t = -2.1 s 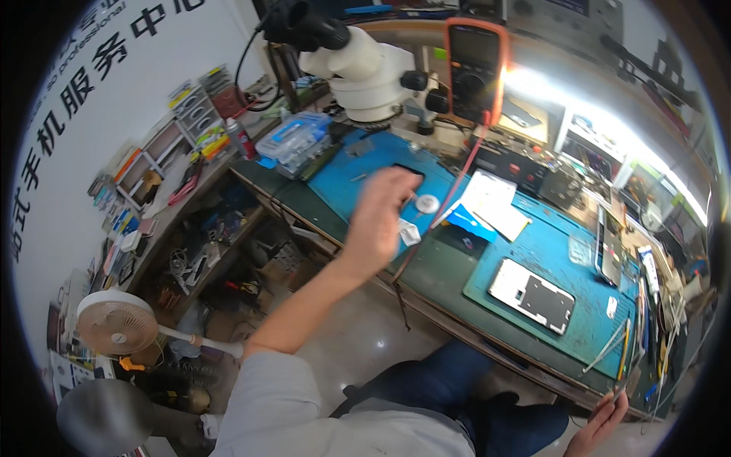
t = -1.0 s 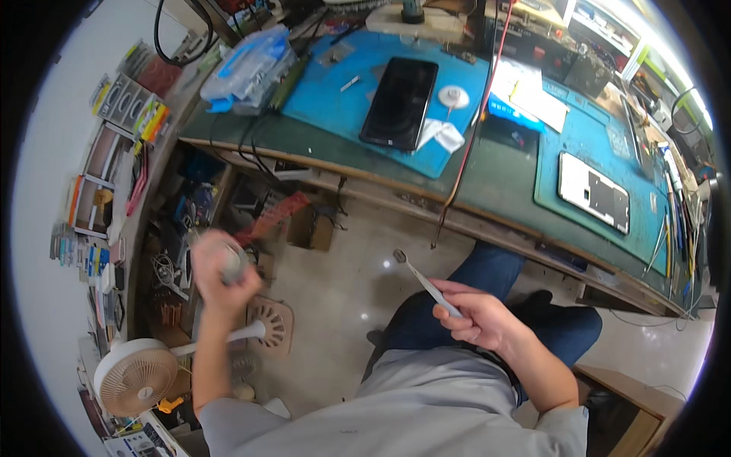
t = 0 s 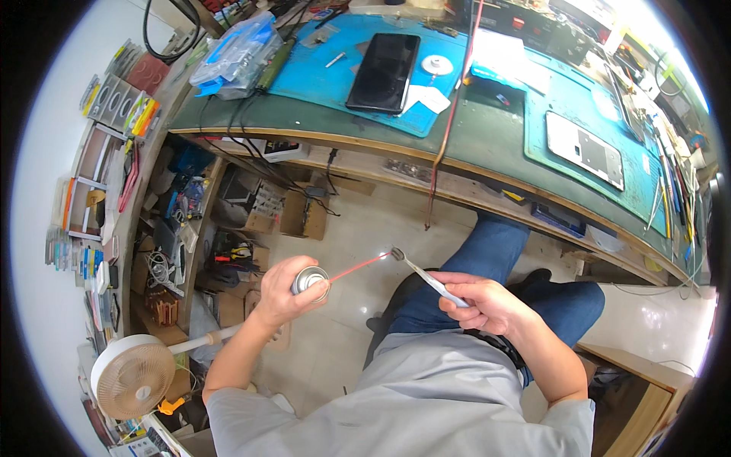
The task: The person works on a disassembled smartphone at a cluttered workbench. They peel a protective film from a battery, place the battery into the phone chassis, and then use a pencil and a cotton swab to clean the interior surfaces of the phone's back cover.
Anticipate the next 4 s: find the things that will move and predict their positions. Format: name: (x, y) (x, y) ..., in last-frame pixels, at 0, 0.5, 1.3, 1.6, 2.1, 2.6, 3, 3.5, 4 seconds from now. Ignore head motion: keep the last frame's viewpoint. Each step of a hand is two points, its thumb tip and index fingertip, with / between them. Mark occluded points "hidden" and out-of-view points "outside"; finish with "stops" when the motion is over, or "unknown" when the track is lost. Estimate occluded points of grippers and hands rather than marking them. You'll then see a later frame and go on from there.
red spray can with straw: (311, 283) (159, 144) (203, 69) stops
white toothbrush: (431, 279) (377, 252) (651, 227) (642, 222) (630, 212) (640, 204) (632, 210) (594, 236) (560, 242)
black and silver phone chassis: (585, 151) (585, 151) (585, 151) (585, 151) (593, 159) (581, 152) (591, 171) (600, 143) (582, 121)
left hand: (323, 286)/(329, 285) (155, 127)/(123, 142) (274, 61)/(259, 39) (572, 172)/(589, 125) (580, 182)/(598, 134) (600, 154)/(584, 150) (608, 159)/(598, 155) (613, 123)/(611, 126) (578, 74)/(585, 76)
right hand: (449, 289)/(426, 278) (398, 274)/(382, 252) (647, 260)/(657, 238) (645, 261)/(653, 233) (642, 257)/(644, 226) (641, 251)/(652, 221) (630, 269)/(644, 235) (596, 291)/(609, 256) (569, 288)/(589, 255)

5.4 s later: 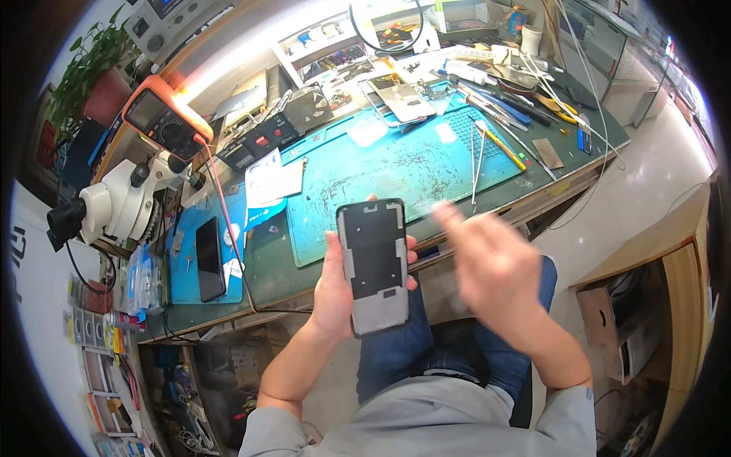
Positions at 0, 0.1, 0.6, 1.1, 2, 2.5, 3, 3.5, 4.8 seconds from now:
white toothbrush: (432, 213) (446, 187) (365, 279) (430, 275) (413, 311) (377, 328) (473, 130) (499, 126) hidden
black and silver phone chassis: (375, 266) (366, 270) (354, 251) (345, 256) (353, 262) (333, 248) (328, 243) (377, 203) (369, 202)
cream glue dispenser gun: (498, 53) (498, 53) (498, 53) (498, 53) (498, 53) (498, 53) (498, 53) (498, 53) (519, 33)
left hand: (317, 230)/(386, 217) (312, 230)/(385, 218) (291, 211)/(363, 193) (287, 216)/(354, 201) (297, 216)/(368, 215) (268, 227)/(329, 198) (326, 224)/(337, 215) (377, 188)/(381, 176) (315, 190)/(297, 151)
right hand: (467, 250)/(442, 208) (481, 245)/(459, 199) (433, 309)/(397, 285) (478, 294)/(456, 273) (468, 323)/(442, 309) (426, 356)/(399, 350) (470, 178)/(487, 143) (518, 144)/(511, 113) (537, 47)/(535, 28)

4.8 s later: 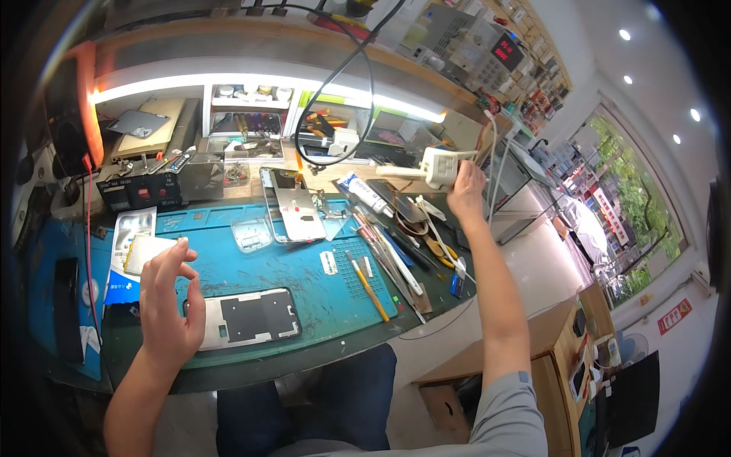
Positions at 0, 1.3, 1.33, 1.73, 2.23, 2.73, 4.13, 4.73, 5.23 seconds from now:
cream glue dispenser gun: (437, 168) (456, 356) (457, 356) (469, 344) (410, 186) (401, 181) stops
white glue gun with black handle: (343, 143) (343, 143) (343, 143) (343, 143) (343, 143) (348, 144) (479, 310) (362, 144) (362, 148)
left hand: (188, 284)/(183, 241) (354, 384)/(356, 371) (354, 383)/(355, 371) (345, 382)/(347, 359) (242, 341)/(238, 318) (248, 358)/(234, 327) (298, 371)/(310, 357) (184, 346)/(168, 313) (179, 353)/(158, 317)
right hand: (446, 183)/(455, 167) (427, 357)/(409, 306) (426, 356)/(409, 305) (426, 344)/(413, 296) (423, 200)/(424, 173) (404, 165)/(401, 147) (494, 319)/(500, 305) (377, 149)/(377, 140) (398, 156)/(399, 151)

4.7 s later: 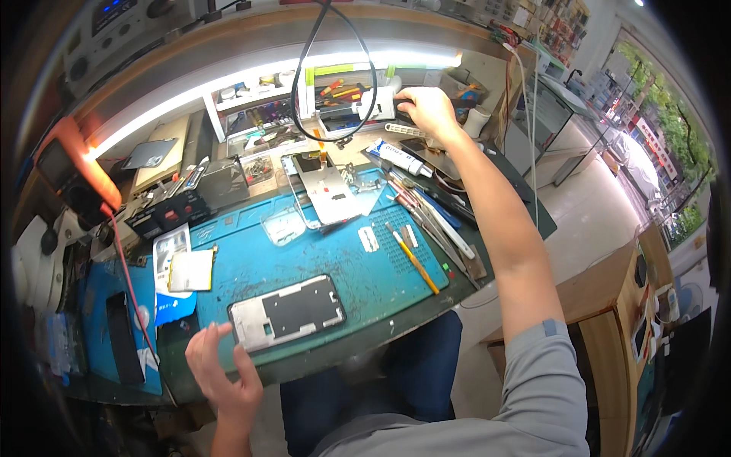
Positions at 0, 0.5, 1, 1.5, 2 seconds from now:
right hand: (398, 107)/(395, 98) (421, 110)/(422, 104) (433, 169)/(446, 157) (456, 173)/(462, 157) (467, 162)/(464, 169)

